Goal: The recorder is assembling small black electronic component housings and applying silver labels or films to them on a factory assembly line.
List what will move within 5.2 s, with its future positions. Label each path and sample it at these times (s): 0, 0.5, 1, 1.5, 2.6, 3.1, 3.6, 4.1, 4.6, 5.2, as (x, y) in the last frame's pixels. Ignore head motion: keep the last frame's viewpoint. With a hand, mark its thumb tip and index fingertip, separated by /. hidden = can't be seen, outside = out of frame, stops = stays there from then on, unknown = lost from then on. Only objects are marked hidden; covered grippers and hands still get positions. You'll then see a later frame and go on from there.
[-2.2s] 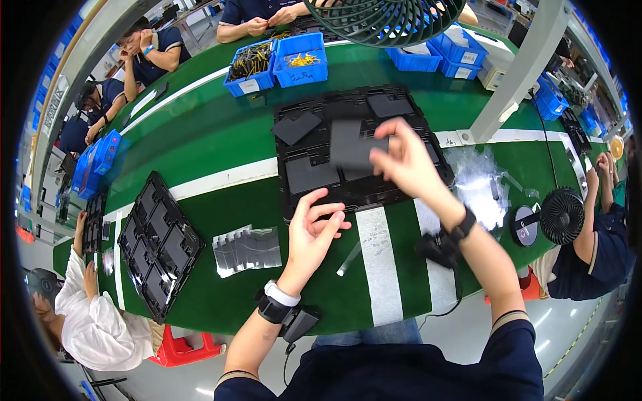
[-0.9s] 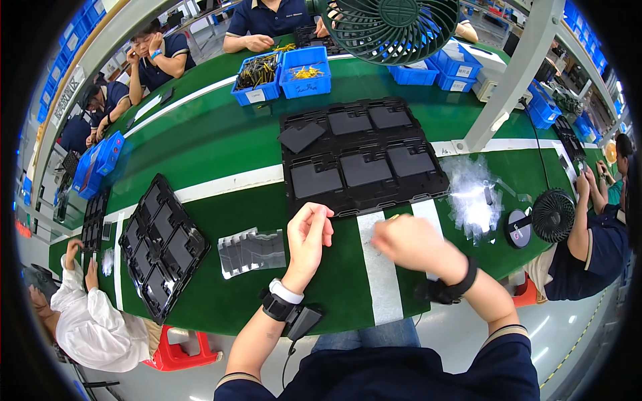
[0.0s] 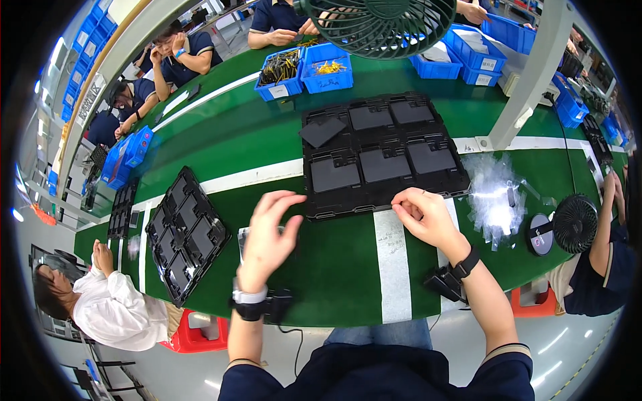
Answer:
flat black L-shaped component: (322, 130) (322, 130) (322, 130) (322, 130) (318, 144) (366, 216) (365, 218) (362, 215) stops
clear film sheet with black adhesive strips: (305, 236) (322, 232) (369, 229) (375, 248) (371, 264) stops
left hand: (300, 224)/(301, 202) (332, 245)/(321, 224) (370, 227)/(369, 217) (379, 246)/(382, 228) (379, 243)/(376, 232) (360, 216)/(357, 208) (356, 217)/(354, 210) (347, 215)/(347, 209) stops
right hand: (396, 209)/(396, 204) (381, 229)/(376, 208) (383, 219)/(379, 207) (470, 155)/(469, 156) (338, 154)/(343, 143) (371, 224)/(370, 205) (371, 218)/(374, 210) (367, 214)/(370, 208) (366, 218)/(371, 209) (363, 214)/(367, 210)

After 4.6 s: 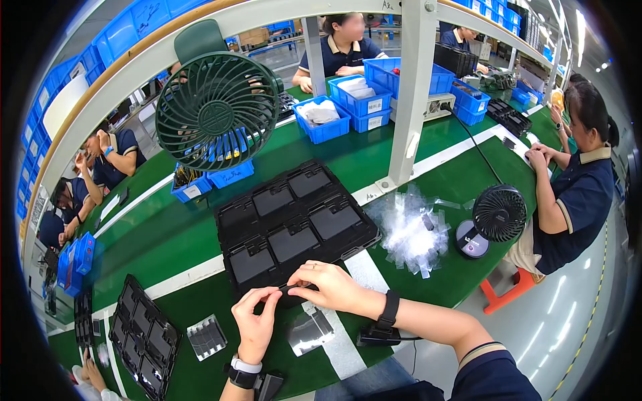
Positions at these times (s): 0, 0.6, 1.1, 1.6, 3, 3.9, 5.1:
flat black L-shaped component: (287, 294) (285, 294) (283, 294) (285, 294) (302, 314) (361, 325) (355, 333)
clear film sheet with black adhesive strips: (310, 331) (310, 331) (310, 331) (310, 331) (310, 331) (321, 339) (328, 344)
left hand: (276, 294)/(274, 289) (273, 293)/(273, 289) (272, 294)/(269, 290) (272, 293)/(271, 290) (281, 306)/(292, 303) (321, 333)/(317, 321) (331, 339)/(323, 327)
right hand: (293, 293)/(295, 283) (289, 290)/(292, 285) (291, 289)/(292, 283) (289, 289)/(292, 283) (295, 301)/(283, 291) (375, 350)/(355, 324) (377, 361)/(351, 335)

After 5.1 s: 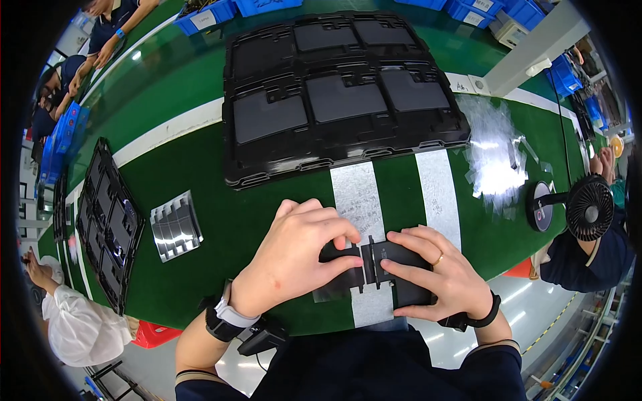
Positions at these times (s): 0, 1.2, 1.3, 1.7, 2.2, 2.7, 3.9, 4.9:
flat black L-shaped component: (403, 273) (326, 184) (326, 184) (334, 205) (334, 197) (338, 191) (330, 192) (322, 204)
clear film sheet with black adhesive strips: (349, 269) (296, 119) (296, 115) (322, 126) (330, 138) (342, 133) (353, 141) (347, 138)
left hand: (355, 263)/(351, 244) (311, 182)/(303, 167) (308, 181)/(301, 166) (319, 197)/(314, 176) (319, 193)/(316, 177) (320, 197)/(315, 197) (321, 191)/(317, 181) (318, 189)/(311, 188)
right hand: (402, 310)/(386, 267) (356, 182)/(348, 142) (354, 184)/(347, 143) (358, 173)/(351, 169) (340, 198)/(331, 180) (342, 202)/(340, 184) (357, 175)/(350, 160) (351, 195)/(338, 168)

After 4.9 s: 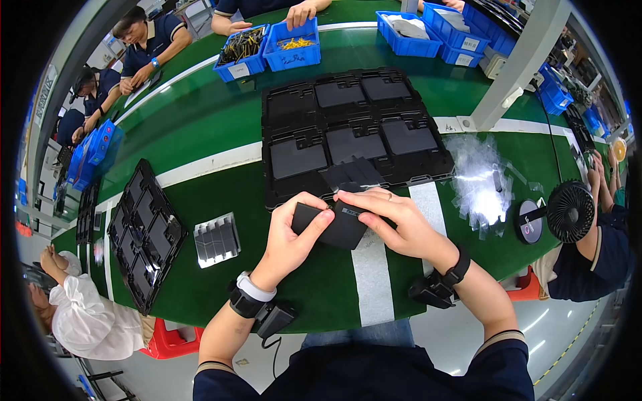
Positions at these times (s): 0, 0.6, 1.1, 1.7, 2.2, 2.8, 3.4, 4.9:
flat black L-shaped component: (336, 225) (335, 225) (331, 238) (344, 213) (333, 191) (296, 107) (295, 108) (289, 106)
left hand: (333, 213)/(328, 214) (332, 213)/(326, 212) (329, 219)/(327, 222) (334, 212)/(339, 207) (325, 200)/(329, 193) (352, 218)/(352, 219) (354, 216)/(353, 218) (342, 218)/(343, 219)
right hand: (357, 218)/(347, 198) (358, 211)/(366, 217) (365, 239)/(343, 222) (362, 203)/(359, 212) (358, 213)/(352, 211) (309, 101)/(312, 92) (317, 119)/(303, 112) (310, 116)/(293, 105)

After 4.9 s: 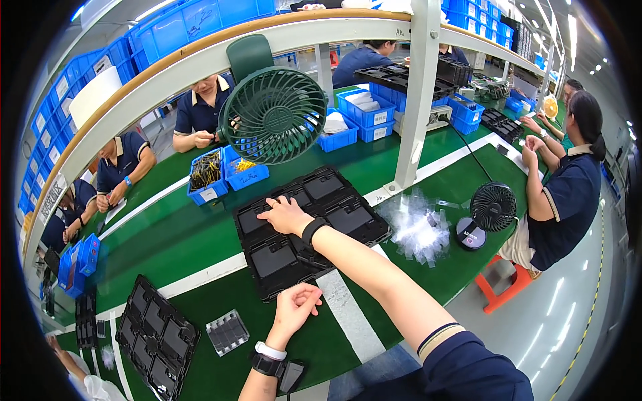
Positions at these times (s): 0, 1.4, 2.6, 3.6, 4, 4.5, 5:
clear film sheet with black adhesive strips: (313, 261) (305, 266) (337, 305) stops
black six-slot plastic tray: (155, 336) (155, 336) (155, 336) (155, 336) (155, 334) (148, 326) (164, 271)
flat black L-shaped component: (163, 374) (163, 374) (163, 374) (163, 374) (162, 372) (146, 360) (152, 311)
left hand: (320, 293)/(321, 293) (295, 289)/(286, 280) (324, 305)/(324, 300) (156, 376)/(151, 378) (159, 385)/(156, 394) (131, 368)/(132, 364) (139, 327)/(136, 317)
right hand: (273, 222)/(258, 216) (321, 261)/(317, 246) (379, 201)/(385, 191) (370, 204)/(368, 202) stops

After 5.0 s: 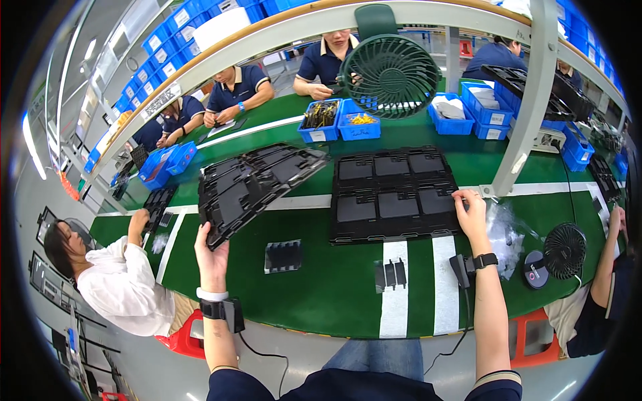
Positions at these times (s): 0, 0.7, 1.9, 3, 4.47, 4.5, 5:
black six-slot plastic tray: (253, 185) (372, 193) (397, 194) (396, 194) stops
flat black L-shaped component: (227, 213) (381, 217) (437, 202) (438, 203) (392, 250) stops
left hand: (207, 223)/(208, 215) (353, 247)/(357, 246) (345, 229)/(341, 213) (345, 235)/(340, 235) (378, 250)/(378, 239) stops
right hand: (458, 197)/(456, 195) (469, 191)/(467, 187) (459, 204)/(462, 192) (459, 204)/(460, 196) (392, 255)/(393, 243) (392, 252)/(393, 241) (393, 245)/(395, 239)

